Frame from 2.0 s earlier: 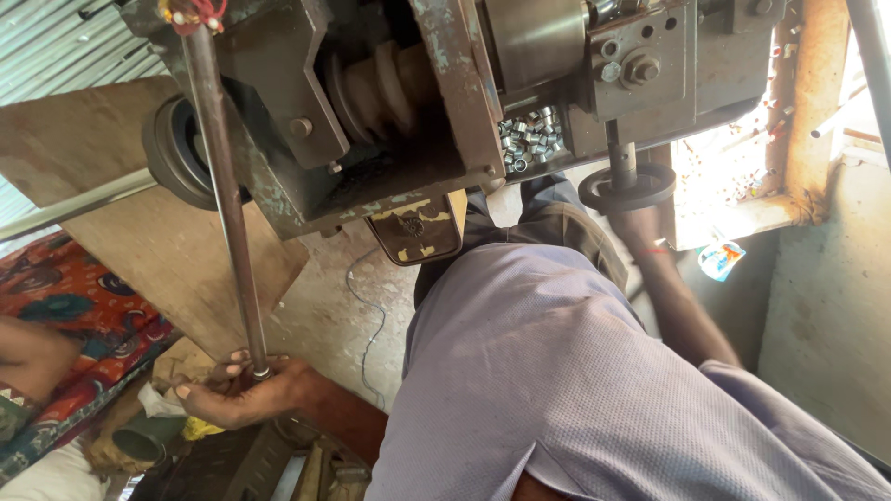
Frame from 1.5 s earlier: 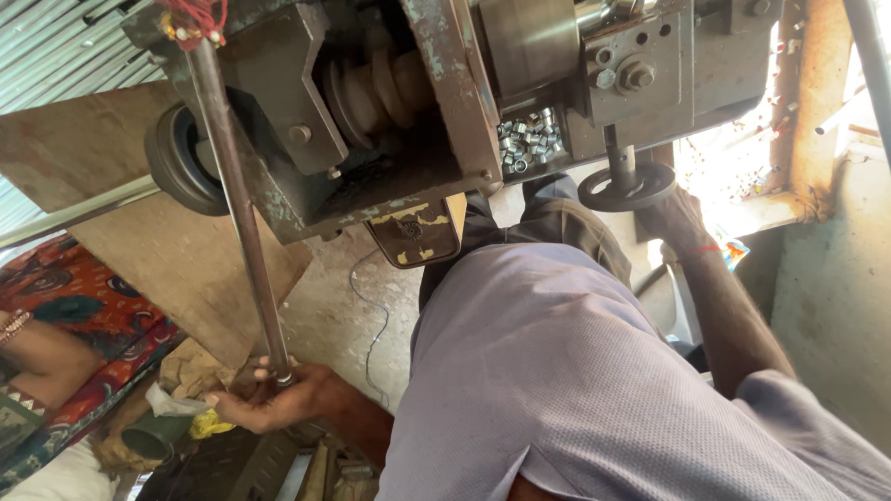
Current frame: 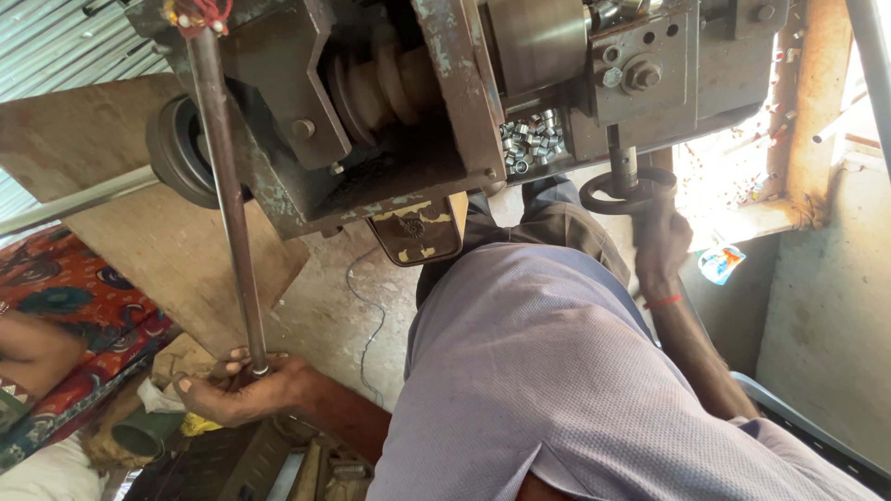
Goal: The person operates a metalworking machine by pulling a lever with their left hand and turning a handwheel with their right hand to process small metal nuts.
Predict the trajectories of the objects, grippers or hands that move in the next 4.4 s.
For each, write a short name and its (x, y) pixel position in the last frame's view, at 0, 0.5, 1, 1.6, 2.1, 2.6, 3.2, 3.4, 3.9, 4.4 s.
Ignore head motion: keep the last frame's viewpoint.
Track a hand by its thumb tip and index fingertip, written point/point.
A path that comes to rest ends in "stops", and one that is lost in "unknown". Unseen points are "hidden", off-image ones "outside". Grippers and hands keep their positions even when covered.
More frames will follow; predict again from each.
left hand: (225, 369)/(192, 375) (182, 396)/(176, 367) (180, 393)/(186, 370) (202, 385)/(190, 369) (185, 391)/(193, 370) (191, 390)/(193, 368) (188, 396)/(180, 372) (186, 395)/(184, 371) (182, 393)/(189, 372) (219, 363)/(183, 378)
right hand: (653, 182)/(626, 206) (601, 212)/(594, 209) (573, 205)/(575, 201) (672, 186)/(627, 196) (707, 175)/(653, 208) (647, 186)/(638, 181) (584, 203)/(599, 197) (627, 195)/(625, 173) (674, 185)/(630, 195) (715, 178)/(658, 211)

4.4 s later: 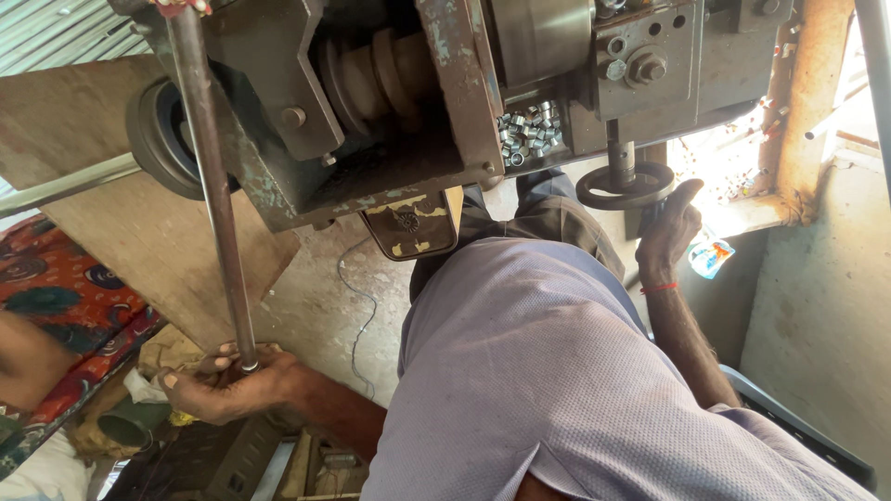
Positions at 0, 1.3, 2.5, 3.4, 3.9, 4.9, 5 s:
left hand: (207, 356)/(170, 372) (200, 378)/(162, 365) (175, 391)/(163, 361) (168, 383)/(174, 360) (168, 381)/(166, 362) (173, 381)/(174, 357) (167, 384)/(166, 361)
right hand: (712, 174)/(653, 206) (622, 195)/(607, 193) (568, 181)/(578, 187) (590, 193)/(588, 183) (649, 181)/(614, 209) (645, 174)/(635, 169) (613, 217)/(596, 205)

